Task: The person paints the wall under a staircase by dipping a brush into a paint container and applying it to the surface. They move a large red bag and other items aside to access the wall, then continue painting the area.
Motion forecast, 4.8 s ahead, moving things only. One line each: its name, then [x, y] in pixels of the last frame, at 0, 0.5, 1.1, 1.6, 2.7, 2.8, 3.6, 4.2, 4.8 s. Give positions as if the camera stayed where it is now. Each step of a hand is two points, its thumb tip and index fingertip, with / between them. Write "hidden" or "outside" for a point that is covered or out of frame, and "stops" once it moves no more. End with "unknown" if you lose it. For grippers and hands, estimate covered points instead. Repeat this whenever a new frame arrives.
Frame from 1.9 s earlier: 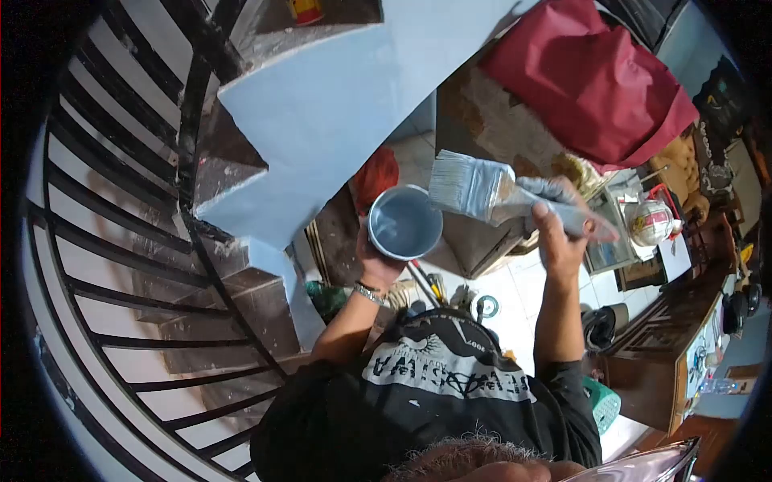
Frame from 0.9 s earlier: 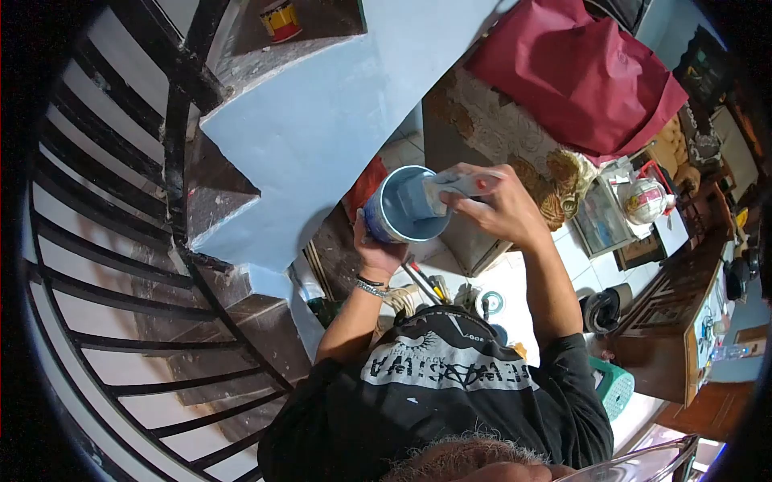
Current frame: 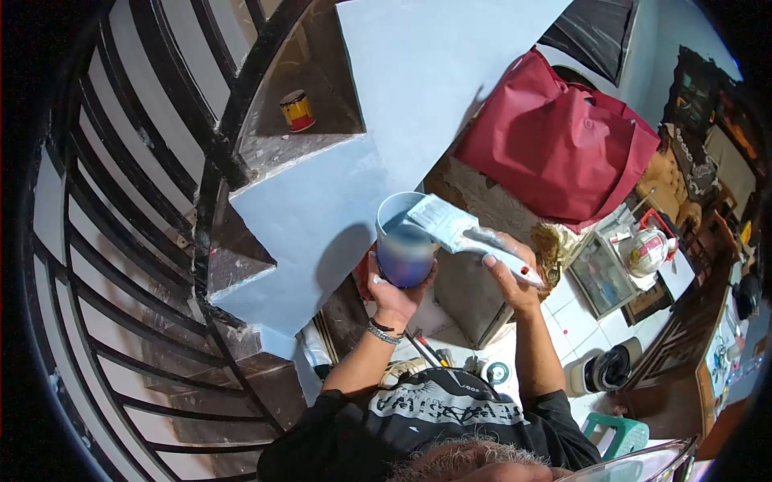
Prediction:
blue paint container: [407, 240] [414, 239] [402, 272] [398, 290] [380, 312] [375, 315] [367, 319] [365, 324] [352, 331]
wide paintbrush: [470, 239] [434, 118] [395, 44] [414, 100] [409, 132] [419, 127] [417, 181] [390, 190] [425, 202]
left hand: [371, 253]/[407, 238] [379, 250]/[413, 236] [367, 279]/[400, 267] [366, 296]/[395, 281] [354, 319]/[380, 304] [351, 320]/[377, 305] [342, 323]/[368, 307] [340, 330]/[367, 314] [335, 340]/[364, 322]
right hand: [487, 257]/[480, 235] [432, 109]/[429, 115] [386, 30]/[397, 47] [407, 86]/[413, 101] [396, 129]/[400, 138] [415, 119]/[416, 119] [403, 180]/[403, 180] [393, 201]/[393, 180] [427, 206]/[426, 197]

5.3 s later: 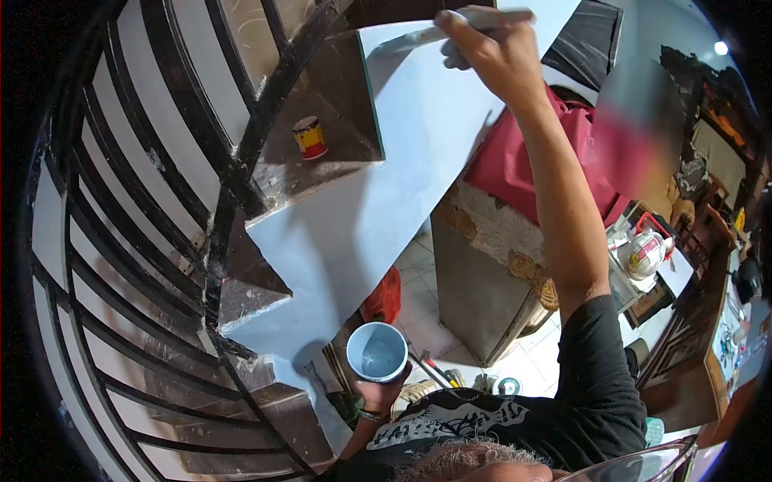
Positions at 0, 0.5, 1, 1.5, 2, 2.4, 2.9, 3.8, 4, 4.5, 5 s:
blue paint container: [378, 353] [381, 351] [383, 350] [385, 348] [390, 347] [391, 350] [387, 354] [389, 359] [386, 360] [381, 365] [378, 375]
wide paintbrush: [444, 30] [437, 109] [428, 115] outside [433, 166] [464, 118] [449, 203] [437, 233] [438, 284] [422, 303] [418, 310]
left hand: [356, 360]/[381, 342] [359, 357]/[385, 339] [357, 358]/[386, 339] [363, 356]/[387, 337] [366, 352]/[395, 335] [369, 356]/[397, 338] [368, 359]/[396, 342] [364, 362]/[397, 346] [360, 364]/[392, 346] [352, 372]/[383, 350] [352, 380]/[381, 361]
right hand: [444, 9]/[445, 38] [441, 128]/[445, 105] [436, 130]/[437, 110] outside/[433, 4] [440, 181]/[435, 161] [465, 108]/[463, 119] [456, 218]/[455, 201] [443, 250]/[441, 233] [445, 292]/[443, 276] [429, 310]/[424, 295] [425, 318]/[419, 305]

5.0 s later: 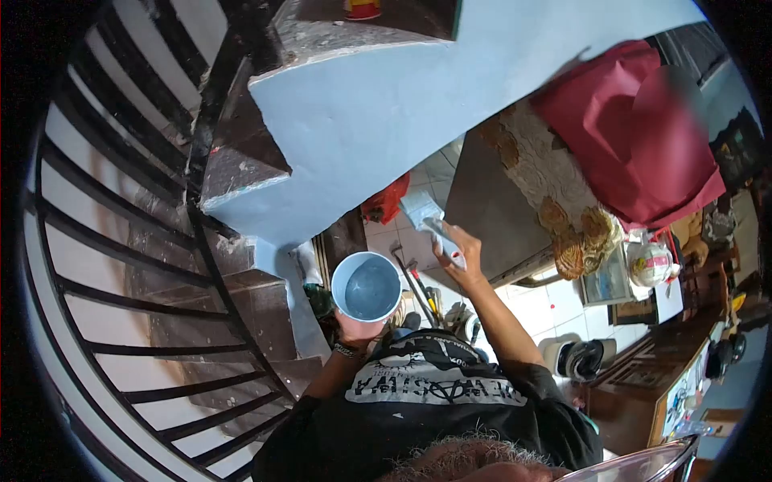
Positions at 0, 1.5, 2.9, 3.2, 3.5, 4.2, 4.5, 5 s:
blue paint container: [367, 287] [362, 294] [387, 321] [401, 307] [423, 293] [481, 281] [489, 276] [500, 280]
wide paintbrush: [432, 225] [436, 293] [478, 307] [490, 315] [502, 326] [530, 398] [518, 413] [517, 387]
left hand: [337, 286]/[374, 270] [336, 302]/[374, 280] [405, 340]/[396, 307] [383, 306]/[423, 297] [407, 288]/[445, 282] [493, 277]/[507, 279] [502, 275]/[515, 279] [507, 274]/[523, 286]
right hand: [437, 236]/[436, 220] [436, 304]/[440, 289] [481, 312]/[481, 305] [491, 321]/[493, 314] [505, 331]/[504, 327] [531, 400]/[533, 398] [520, 418]/[520, 415] [519, 388]/[518, 386]

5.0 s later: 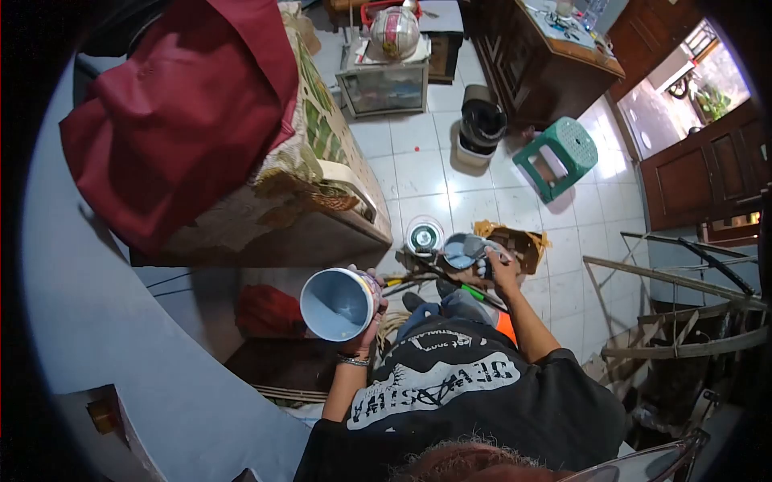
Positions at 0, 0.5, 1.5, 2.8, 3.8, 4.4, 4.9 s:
blue paint container: [340, 302] [383, 242] [455, 239] [504, 225] [534, 216] [524, 204] [514, 194]
wide paintbrush: [485, 249] [456, 186] [499, 184] [544, 193] [568, 195] [561, 189] [554, 184]
refrigerator with patterned cover: [289, 199] [289, 199] [289, 199] [289, 199] [293, 169] [295, 156] [294, 156]
large red bag: [183, 118] [183, 118] [183, 118] [183, 118] [182, 85] [184, 82] [187, 76]
left hand: [334, 295]/[353, 268] [352, 257]/[386, 235] [409, 226]/[440, 218] [300, 257]/[248, 246] [290, 125]/[264, 130] stops
right hand: [487, 249]/[484, 246] [448, 200]/[448, 192] [489, 219]/[498, 199] [533, 216]/[541, 192] [555, 212]/[563, 198] [545, 203]/[555, 190] [534, 196]/[548, 185]

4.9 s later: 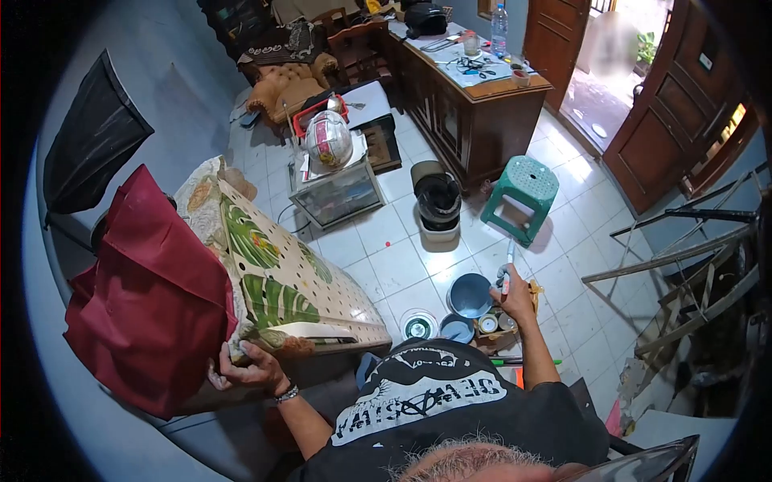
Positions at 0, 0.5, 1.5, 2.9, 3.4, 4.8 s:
blue paint container: [470, 296] [447, 298] [446, 295] [464, 303] [472, 308] [369, 413]
wide paintbrush: [508, 270] [485, 270] [486, 262] [501, 281] [510, 296] [328, 389]
refrigerator with patterned cover: [271, 301] [270, 304] [278, 317] [252, 352] [249, 344] [252, 331]
large red bag: [147, 295] [151, 297] [153, 302] [152, 311] [158, 304] [142, 261]
left hand: [241, 341]/[222, 346] [247, 339]/[227, 348] [247, 340]/[226, 347] [247, 336]/[231, 348] [246, 326]/[231, 336] [349, 430]/[358, 400]
right hand: [491, 290]/[502, 273] [472, 291]/[480, 277] [472, 285]/[479, 270] [486, 298]/[499, 272] [495, 306]/[513, 285] [361, 404]/[342, 394]

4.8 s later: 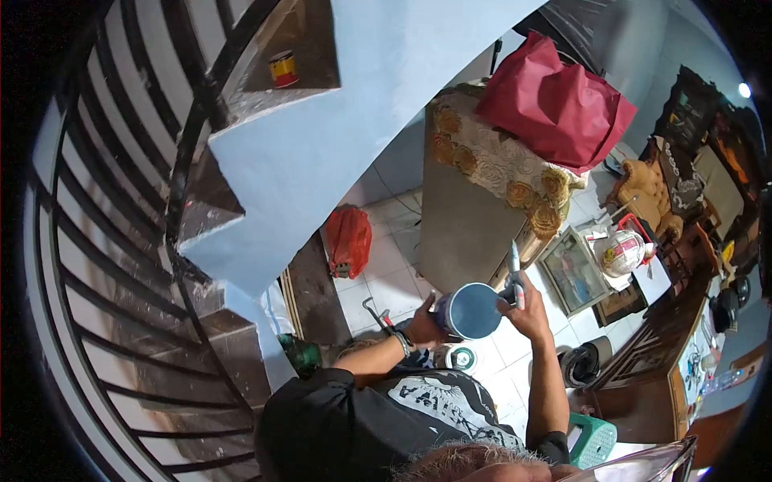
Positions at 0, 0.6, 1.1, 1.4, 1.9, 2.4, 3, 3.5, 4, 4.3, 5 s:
blue paint container: [468, 312] [412, 338] [373, 326] [343, 319] [314, 315] [329, 308] [393, 248] [411, 249] [416, 244] [412, 218] [420, 170]
wide paintbrush: [516, 275] [493, 289] [425, 261] [354, 249] [296, 220] [352, 186] [458, 221] [435, 231] [432, 228] [447, 205] [467, 148]
left hand: [431, 292]/[465, 302] [377, 322]/[409, 321] [339, 320]/[370, 313] [312, 319]/[341, 304] [310, 323]/[316, 305] [323, 308]/[335, 297] [358, 234]/[391, 233] [379, 225]/[411, 227] [382, 221]/[414, 222] [373, 212]/[409, 212] [388, 174]/[429, 170]
right hand: [499, 304]/[510, 287] [502, 286]/[497, 284] [433, 284]/[435, 269] [372, 268]/[362, 242] [320, 230]/[301, 213] [371, 194]/[367, 184] [470, 215]/[467, 223] [430, 237]/[437, 234] [430, 236]/[431, 228] [455, 218]/[456, 210] [482, 163]/[482, 157]

